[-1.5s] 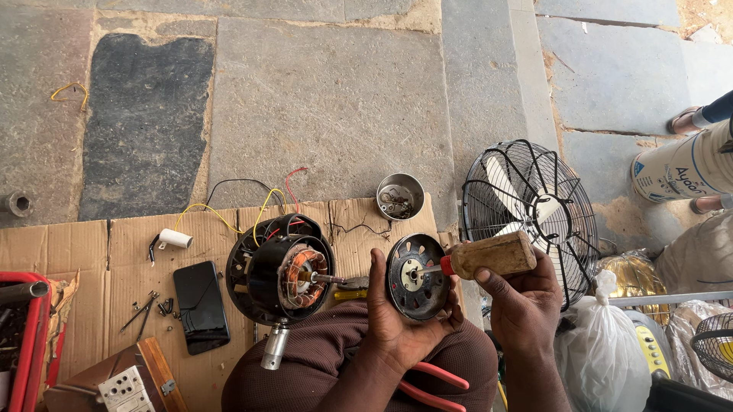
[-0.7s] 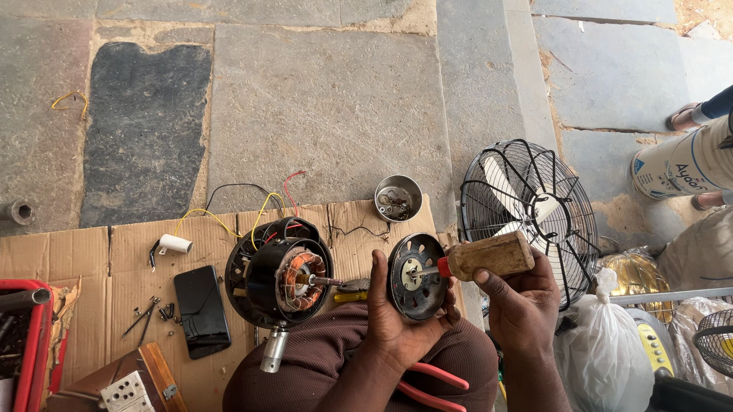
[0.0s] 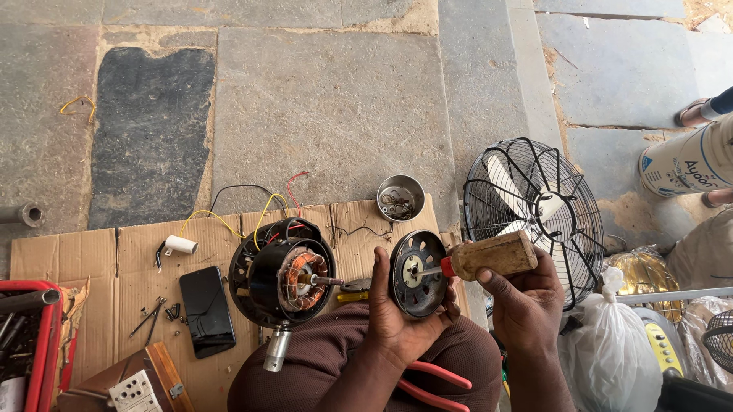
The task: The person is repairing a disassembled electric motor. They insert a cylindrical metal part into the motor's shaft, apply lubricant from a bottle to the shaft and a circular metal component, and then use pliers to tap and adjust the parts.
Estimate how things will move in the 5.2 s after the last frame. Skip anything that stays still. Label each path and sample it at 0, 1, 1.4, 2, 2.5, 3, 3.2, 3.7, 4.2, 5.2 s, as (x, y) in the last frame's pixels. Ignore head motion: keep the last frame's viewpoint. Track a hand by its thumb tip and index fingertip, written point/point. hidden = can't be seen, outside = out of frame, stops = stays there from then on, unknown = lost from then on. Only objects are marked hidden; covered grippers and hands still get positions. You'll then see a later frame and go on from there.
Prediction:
lubricant bottle with red cap: (491, 255) (452, 206) (439, 178) stops
round black motor end cover: (419, 275) (409, 262) (404, 247) (420, 280) (436, 292) (423, 270) (414, 276) (381, 284) (341, 282) (320, 279)
left hand: (371, 254)/(437, 257) (430, 271)/(407, 258) (425, 252)/(388, 242) (448, 298)/(388, 248) (428, 297)/(402, 250) (411, 291)/(412, 276) (403, 292)/(408, 265) (375, 273)/(381, 253) (266, 265)/(252, 251) (268, 266)/(258, 254)
right hand: (490, 274)/(511, 247) (463, 185)/(437, 199) (444, 157)/(420, 176) (453, 256)/(442, 265) (483, 289)/(465, 281) (460, 289)/(449, 269) (459, 312)/(469, 255) (410, 310)/(401, 270) (358, 310)/(362, 271) (337, 305)/(339, 263)

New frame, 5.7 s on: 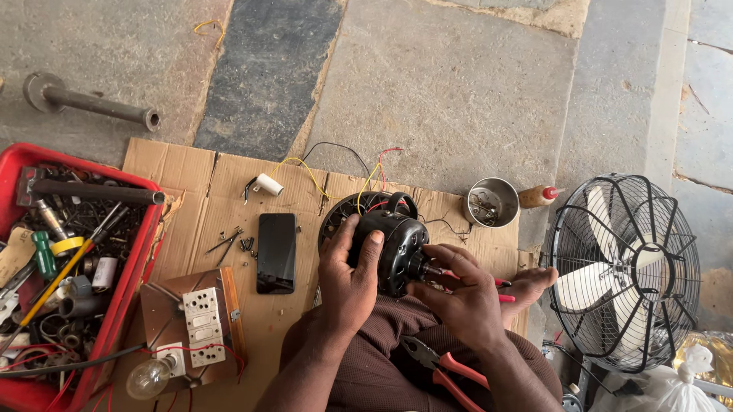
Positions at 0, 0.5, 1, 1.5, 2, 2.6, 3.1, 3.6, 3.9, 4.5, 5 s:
round black motor end cover: (405, 259) (401, 250) (400, 252) (398, 253) (398, 247) (413, 250) (387, 231) (380, 240) (381, 236) (382, 236) (383, 257)
black electric motor body with shaft: (379, 246) (382, 244) (383, 244) (382, 243) (383, 239) (386, 234) (389, 252) (383, 259) (386, 256) (384, 256) (384, 269)
pliers with dark red handles: (499, 288) (499, 288) (499, 288) (499, 288) (499, 288) (451, 286) (456, 285) (515, 275) (483, 280) (450, 290) (477, 276)
left hand: (376, 236)/(361, 217) (372, 235)/(359, 216) (367, 236)/(358, 216) (365, 237)/(358, 215) (410, 266)/(352, 213) (418, 252)/(389, 216) (350, 210)/(379, 209) (346, 222)/(370, 213) (345, 221)/(371, 216) (349, 220)/(374, 217) (353, 237)/(379, 235)
right hand: (411, 290)/(427, 245) (379, 299)/(422, 214) (381, 300)/(425, 218) (381, 303)/(408, 213) (385, 297)/(410, 209) (472, 298)/(480, 274) (462, 296)/(469, 284) (532, 329)/(511, 319) (522, 338)/(503, 280) (486, 336)/(475, 287) (522, 320)/(503, 271)

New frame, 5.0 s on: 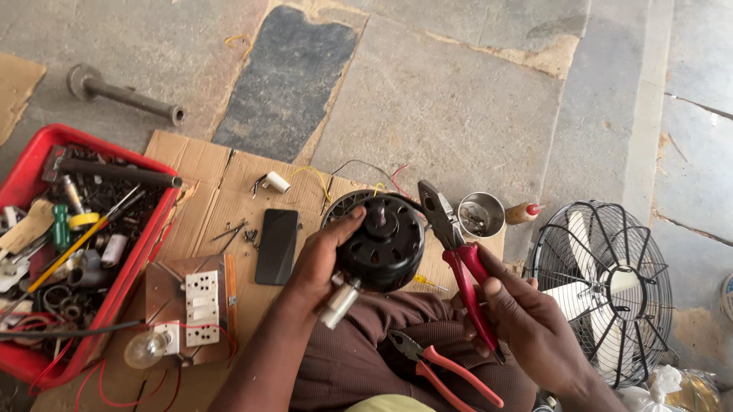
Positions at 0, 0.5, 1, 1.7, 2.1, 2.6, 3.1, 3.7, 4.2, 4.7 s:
round black motor end cover: (380, 233) (374, 232) (368, 223) (394, 231) (391, 238) (379, 248) (381, 251) (387, 244) (394, 231) (376, 214)
black electric motor body with shaft: (379, 253) (375, 253) (373, 248) (371, 220) (377, 222) (369, 229) (370, 230) (373, 223) (388, 241) (373, 233)
pliers with dark red handles: (459, 254) (449, 262) (458, 252) (467, 273) (439, 283) (426, 284) (467, 281) (450, 288) (443, 268) (425, 227)
left hand: (356, 211)/(378, 217) (349, 214)/(367, 221) (343, 205)/(355, 205) (394, 236)/(353, 194) (395, 261)/(361, 199) (382, 264)/(357, 206) (386, 286)/(346, 189) (372, 268)/(350, 202) (395, 247)/(393, 231) (376, 227)/(374, 216)
right hand: (495, 291)/(482, 254) (484, 287)/(475, 254) (493, 285)/(478, 247) (487, 304)/(471, 277) (463, 317)/(453, 291) (445, 316)/(439, 288) (478, 312)/(454, 290) (472, 315)/(446, 294) (466, 307)/(459, 267) (447, 258)/(446, 222)

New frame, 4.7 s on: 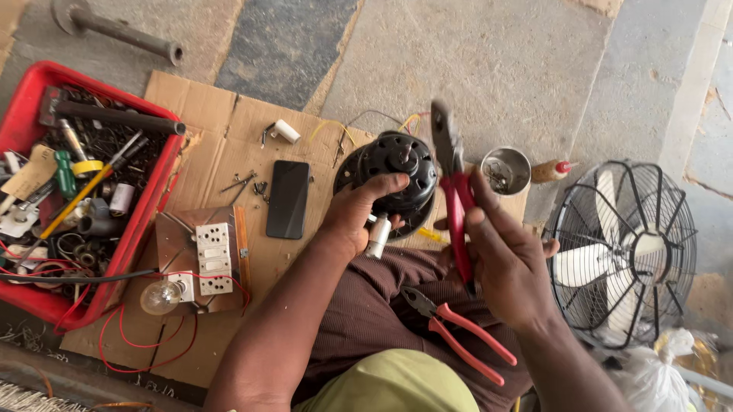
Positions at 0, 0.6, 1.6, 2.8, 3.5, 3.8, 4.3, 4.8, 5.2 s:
round black motor end cover: (397, 167) (390, 168) (379, 157) (383, 156) (427, 208) (405, 211) (400, 207) (394, 205) (393, 205)
black electric motor body with shaft: (393, 189) (386, 187) (384, 180) (387, 178) (408, 184) (397, 186) (393, 182) (387, 180) (387, 180)
pliers with dark red handles: (455, 183) (433, 203) (464, 204) (462, 195) (509, 237) (482, 257) (448, 261) (438, 253) (447, 251)
left hand: (398, 182)/(394, 170) (391, 183)/(393, 175) (369, 163)/(376, 162) (372, 160)/(382, 160) (416, 233)/(373, 149) (395, 233)/(377, 143) (384, 221)/(371, 145) (385, 221)/(367, 142) (378, 216)/(364, 142)
right hand: (478, 218)/(477, 178) (451, 221)/(454, 185) (489, 229)/(486, 195) (484, 229)/(483, 191) (527, 261)/(495, 245) (494, 276)/(466, 272) (444, 272)/(430, 267) (444, 265)/(430, 270) (450, 265)/(429, 263)

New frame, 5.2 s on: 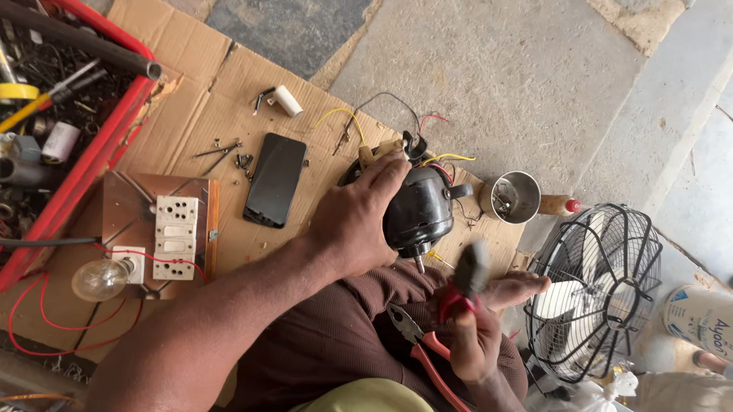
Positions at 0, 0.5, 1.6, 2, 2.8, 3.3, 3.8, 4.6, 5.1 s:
round black motor end cover: (418, 236) (416, 235) (455, 298) (448, 284) (424, 196) (427, 196) (427, 217) (474, 380) (466, 377)
black electric motor body with shaft: (416, 205) (414, 204) (448, 254) (444, 249) (419, 223) (425, 226) (426, 245) (473, 335) (469, 336)
pliers with dark red handles: (460, 293) (444, 279) (476, 344) (480, 319) (486, 278) (509, 284) (554, 268) (486, 263) (489, 258)
left hand: (394, 242)/(399, 154) (397, 246)/(397, 158) (425, 314)/(426, 203) (435, 329)/(416, 210) (430, 207)/(420, 200) (429, 204)/(427, 203) (423, 239)/(420, 222) outside/(472, 285) (439, 365)/(480, 270)
right hand: (464, 312)/(436, 300) (455, 301)/(427, 300) (492, 353)/(452, 325) (491, 346)/(456, 312) (483, 332)/(497, 278) (507, 340)/(512, 276) (563, 322)/(543, 257) (489, 362)/(452, 283) (483, 367)/(452, 273)

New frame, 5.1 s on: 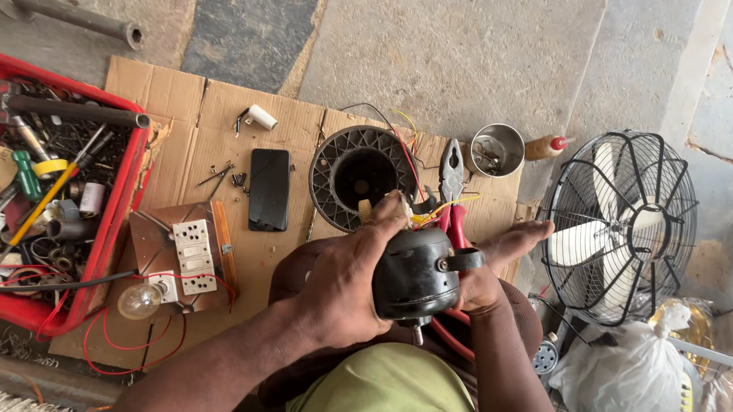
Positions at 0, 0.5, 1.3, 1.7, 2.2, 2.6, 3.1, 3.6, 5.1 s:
round black motor end cover: (417, 307) (381, 238) (379, 230) (376, 231) (372, 229) (371, 233) (371, 234) (374, 230) (357, 168)
black electric motor body with shaft: (415, 271) (371, 209) (368, 201) (366, 204) (363, 203) (363, 206) (362, 208) (366, 204) (365, 193)
pliers with dark red handles: (451, 206) (482, 259) (458, 293) (442, 285) (419, 280) (417, 280) (419, 286) (423, 291) (446, 223)
left hand: (403, 306)/(403, 208) (373, 244)/(347, 165) (373, 242)/(340, 158) (370, 243)/(340, 164) (370, 244)/(339, 162) (369, 247)/(341, 163) (367, 246)/(340, 165) (366, 236)/(341, 161) (350, 170)/(370, 171)
right hand: (459, 306)/(426, 230) (452, 295)/(439, 272) (430, 314)/(430, 298) (416, 329)/(410, 300) (405, 326)/(396, 303) (398, 320)/(388, 304) (406, 324)/(394, 301) (402, 320)/(393, 300) (471, 269)/(463, 210)

